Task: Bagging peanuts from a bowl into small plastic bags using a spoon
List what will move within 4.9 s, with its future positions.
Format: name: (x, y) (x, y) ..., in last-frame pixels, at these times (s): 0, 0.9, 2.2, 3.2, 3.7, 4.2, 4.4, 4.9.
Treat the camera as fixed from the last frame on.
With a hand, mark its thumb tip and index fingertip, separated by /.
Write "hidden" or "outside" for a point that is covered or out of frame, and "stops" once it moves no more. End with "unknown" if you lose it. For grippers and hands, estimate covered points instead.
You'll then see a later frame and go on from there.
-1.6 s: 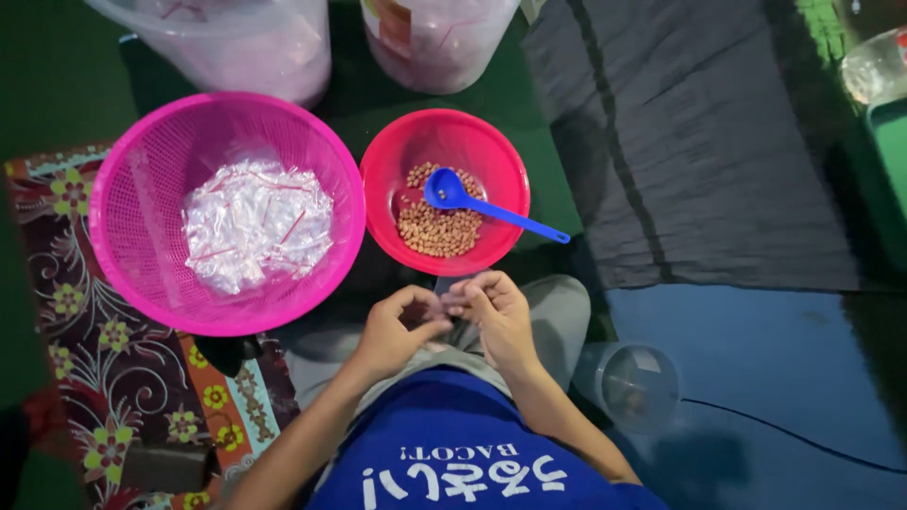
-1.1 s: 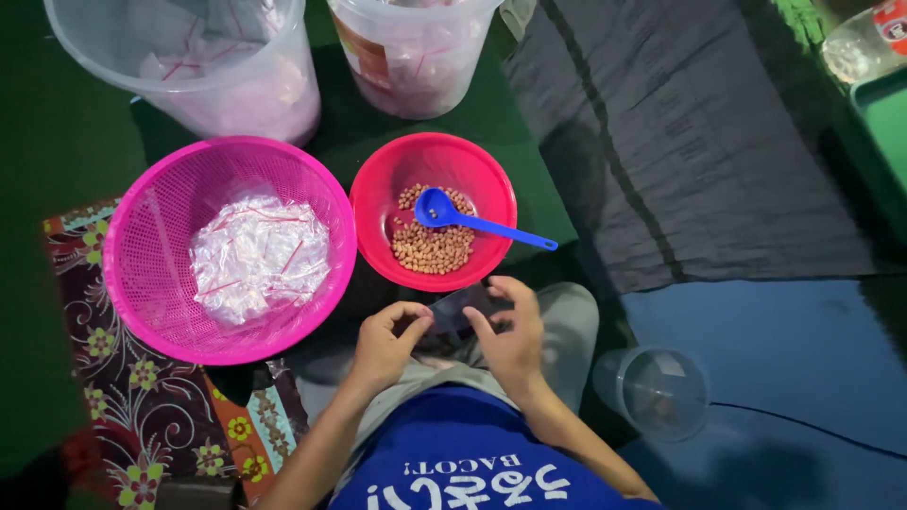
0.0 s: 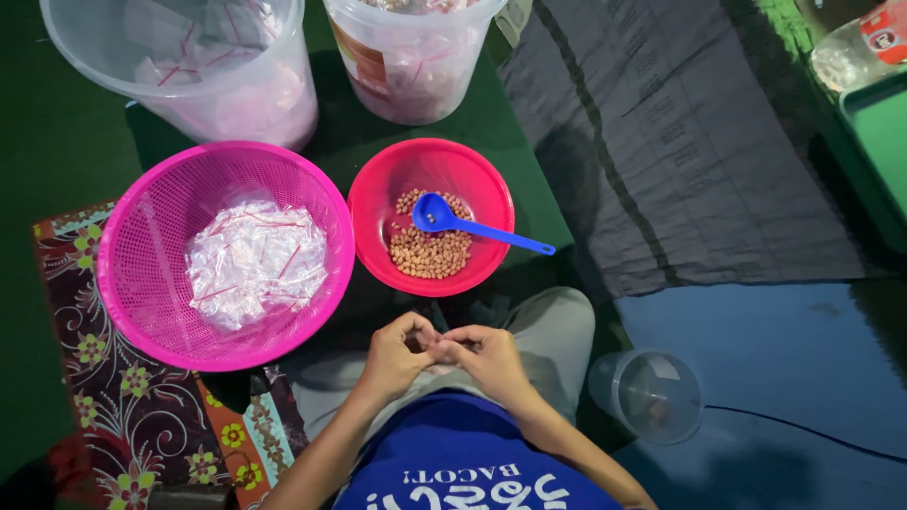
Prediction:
blue plastic spoon: (472, 228) (472, 228) (453, 211) (486, 209) (449, 221) (452, 224) (468, 216) (469, 226)
small clear zip bag: (437, 336) (433, 336) (417, 355) (391, 238) (401, 233) (401, 238) (401, 236) (417, 251)
left hand: (450, 351)/(439, 338) (428, 343)/(428, 343) (411, 371)/(409, 365) (385, 249)/(384, 254) (399, 241)/(388, 236) (402, 246)/(388, 243) (401, 243)/(388, 245) (416, 263)/(413, 252)
right hand: (440, 345)/(442, 338) (446, 340)/(443, 338) (468, 234)/(463, 220) (558, 234)/(547, 222) (511, 256)/(502, 244) (515, 256)/(508, 244) (537, 240)/(527, 228) (527, 246)/(553, 221)

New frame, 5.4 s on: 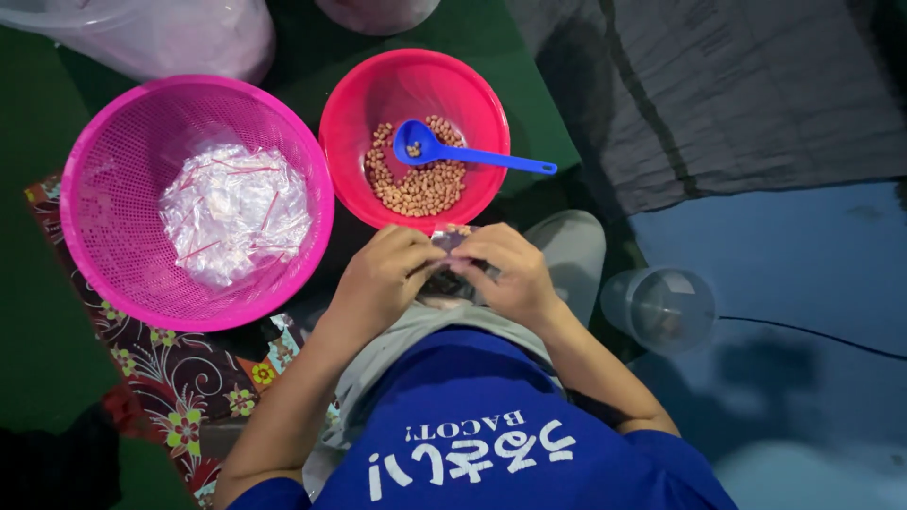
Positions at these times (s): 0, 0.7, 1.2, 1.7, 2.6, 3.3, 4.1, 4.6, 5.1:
blue plastic spoon: (462, 154) (462, 154) (462, 154) (462, 154) (462, 154) (462, 154) (462, 154) (462, 154) (436, 139)
small clear zip bag: (448, 245) (570, 171) hidden hidden hidden hidden hidden hidden hidden
small clear zip bag: hidden hidden (244, 231) (346, 266) (431, 270) (438, 262) (439, 276) (441, 298) (428, 296)
left hand: (443, 264)/(444, 257) (262, 238)/(238, 212) (238, 239)/(244, 236) (337, 259)/(343, 253) (406, 260)/(424, 246) (428, 269)/(428, 262) (424, 281)/(426, 278) (427, 301)/(425, 309) (421, 313)/(427, 294)
right hand: (448, 264)/(452, 257) (601, 176)/(599, 175) outside (361, 278)/(357, 241) (446, 262)/(451, 254) (436, 276)/(449, 267) (445, 284)/(448, 276) (482, 240)/(497, 221) (477, 149)/(471, 135)

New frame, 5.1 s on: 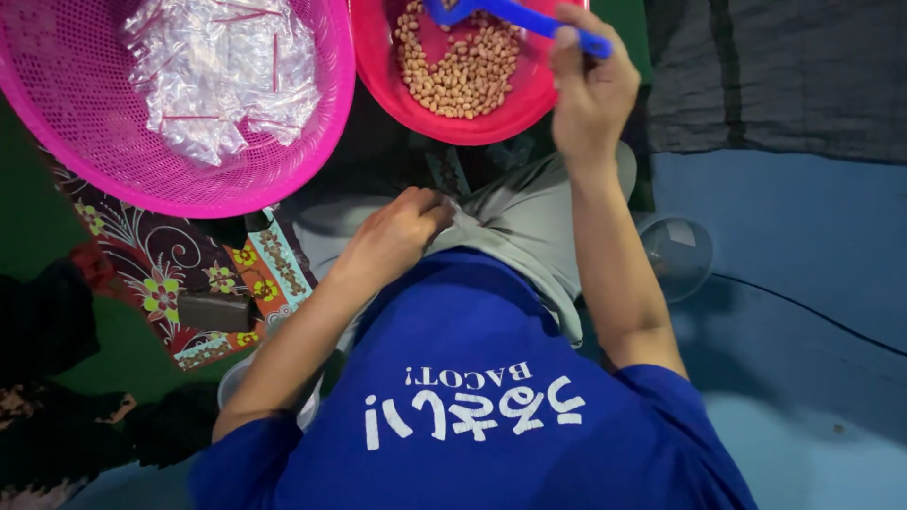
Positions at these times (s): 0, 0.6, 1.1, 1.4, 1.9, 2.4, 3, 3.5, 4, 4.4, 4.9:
blue plastic spoon: (507, 11) (505, 48) (542, 43) (493, 63) (521, 31) (494, 32) stops
small clear zip bag: (451, 213) (428, 159) (434, 42) (424, 47) (442, 81) (496, 155) (500, 166) hidden hidden hidden hidden
small clear zip bag: hidden hidden hidden hidden hidden hidden hidden hidden (197, 89) (411, 186) (461, 178)
left hand: (441, 230)/(450, 210) (413, 163)/(411, 158) (427, 55)/(416, 44) (420, 56)/(407, 51) (449, 104)/(440, 87) (489, 176)/(493, 164) (439, 160)/(428, 133) (205, 65)/(234, 54) (211, 83)/(205, 62) (427, 198)/(418, 186) (466, 202)/(446, 160)
right hand: (565, 36)/(558, 15) (596, 52)/(578, 43) (626, 123)/(614, 97) (563, 157)/(557, 143) (603, 56)/(619, 27) (490, 175)/(497, 164) (522, 151)/(519, 157) outside outside (429, 202)/(433, 165) (474, 172)/(480, 159)

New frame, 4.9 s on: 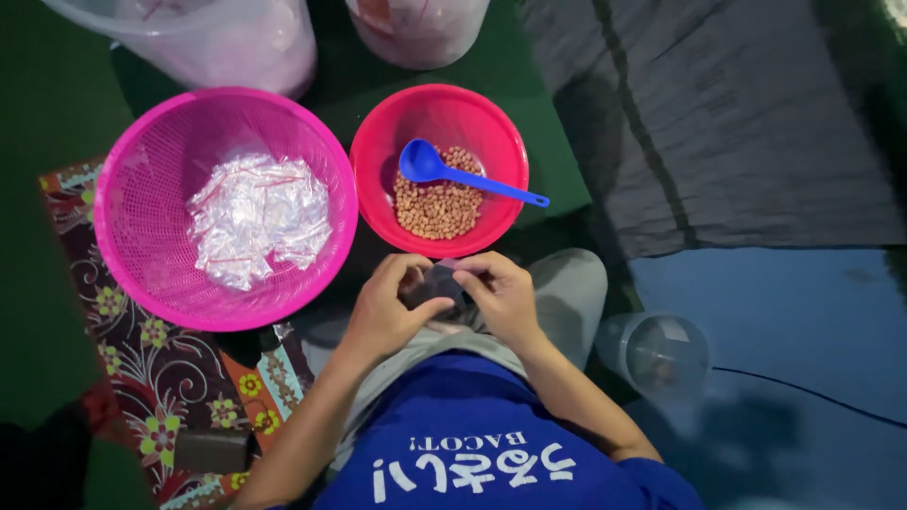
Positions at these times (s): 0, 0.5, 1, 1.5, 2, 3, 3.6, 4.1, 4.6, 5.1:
blue plastic spoon: (462, 177) (462, 177) (462, 177) (462, 177) (462, 177) (435, 165) (459, 191) (452, 191) (482, 177) (457, 180)
small clear zip bag: (441, 280) (453, 282) (460, 272) (454, 274) (446, 285) (436, 297) (406, 257) (414, 200) (404, 200) (440, 235)
left hand: (447, 300)/(428, 267) (436, 290)/(435, 287) (447, 305)/(447, 298) (446, 294)/(444, 293) (435, 315)/(442, 300) (420, 314)/(423, 304) (390, 263)/(384, 264) (407, 200)/(398, 197) (407, 196)/(392, 198) (436, 249)/(447, 235)
right hand: (452, 275)/(455, 265) (448, 286)/(464, 279) (443, 293)/(446, 288) (443, 282)/(441, 277) (452, 294)/(452, 289) (472, 181)/(468, 164) (524, 192)/(513, 184) (517, 242)/(509, 229) (537, 201)/(531, 190) (502, 240)/(540, 199)

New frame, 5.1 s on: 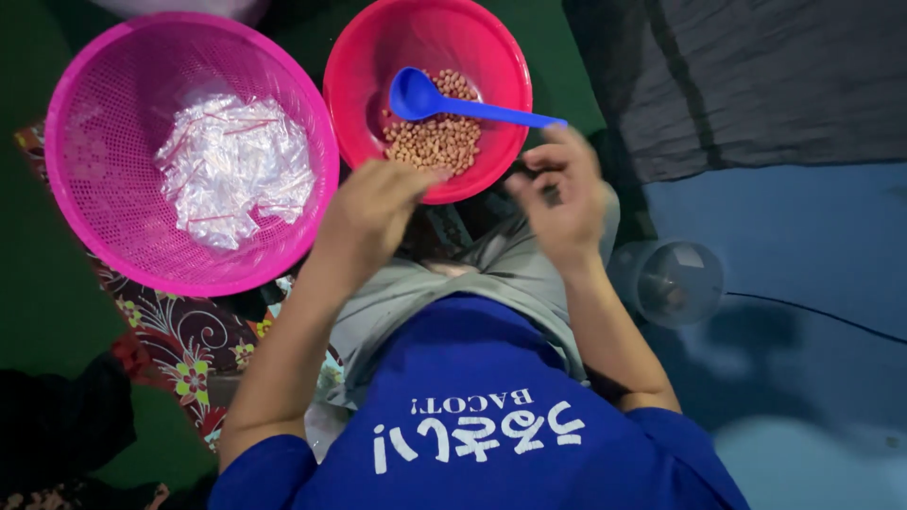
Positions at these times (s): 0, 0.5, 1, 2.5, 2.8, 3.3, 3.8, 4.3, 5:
small clear zip bag: (434, 177) (452, 201) (453, 205) hidden hidden hidden hidden hidden hidden
small clear zip bag: hidden hidden hidden hidden (353, 209) (434, 274) (441, 244) stops
left hand: (431, 193)/(442, 176) (443, 217)/(444, 208) (441, 225)/(446, 223) (204, 173)/(211, 183) (355, 243)/(365, 228) (432, 287)/(439, 280) (431, 269)/(434, 232) (443, 270)/(429, 255) (426, 249)/(424, 247)
right hand: (507, 176)/(549, 125) (456, 216)/(459, 210) (455, 222)/(458, 222) (450, 249)/(450, 244) (443, 280)/(464, 190) (445, 281)/(446, 255) (456, 247)/(460, 228) (445, 254)/(437, 226) (442, 239)/(456, 228)

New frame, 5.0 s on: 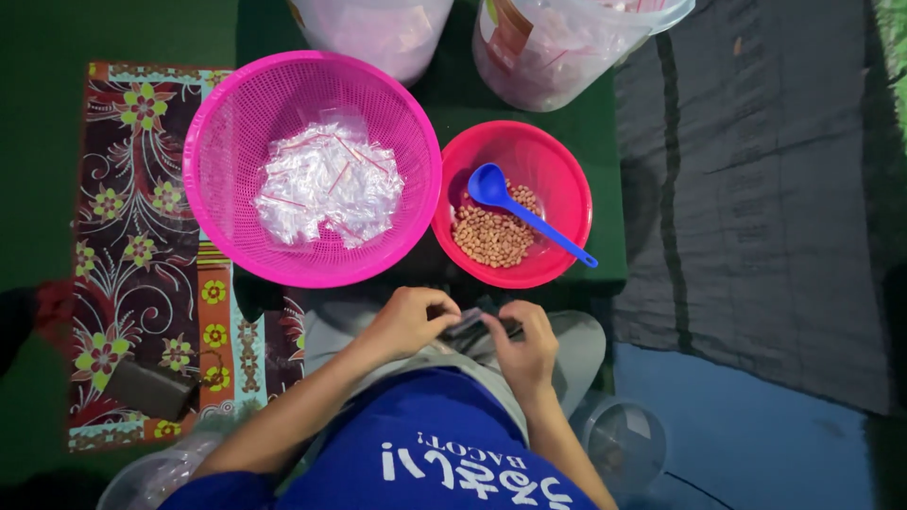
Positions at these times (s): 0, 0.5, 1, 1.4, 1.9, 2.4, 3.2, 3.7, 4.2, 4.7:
blue plastic spoon: (522, 213) (522, 213) (522, 213) (522, 213) (522, 213) (511, 205) (560, 231) (544, 237) (545, 233) (553, 234)
small clear zip bag: (469, 322) (462, 315) (467, 311) (463, 323) (469, 330) (456, 331) (472, 278) (484, 227) (497, 228) (521, 293)
left hand: (459, 322)/(456, 319) (471, 336)/(467, 327) (453, 329)/(452, 321) (450, 339)/(451, 341) (463, 337)/(456, 337) (437, 342)/(454, 329) (469, 274)/(465, 274) (483, 224)/(473, 212) (497, 234)/(486, 228) (518, 318)/(525, 311)
right hand: (478, 318)/(495, 314) (472, 325)/(479, 318) (466, 325)/(468, 322) (471, 333)/(472, 328) (574, 273)/(600, 265) (555, 224)/(551, 207) (635, 260)/(620, 248) (587, 316)/(581, 298) (591, 270)/(584, 256) (512, 320)/(541, 288)

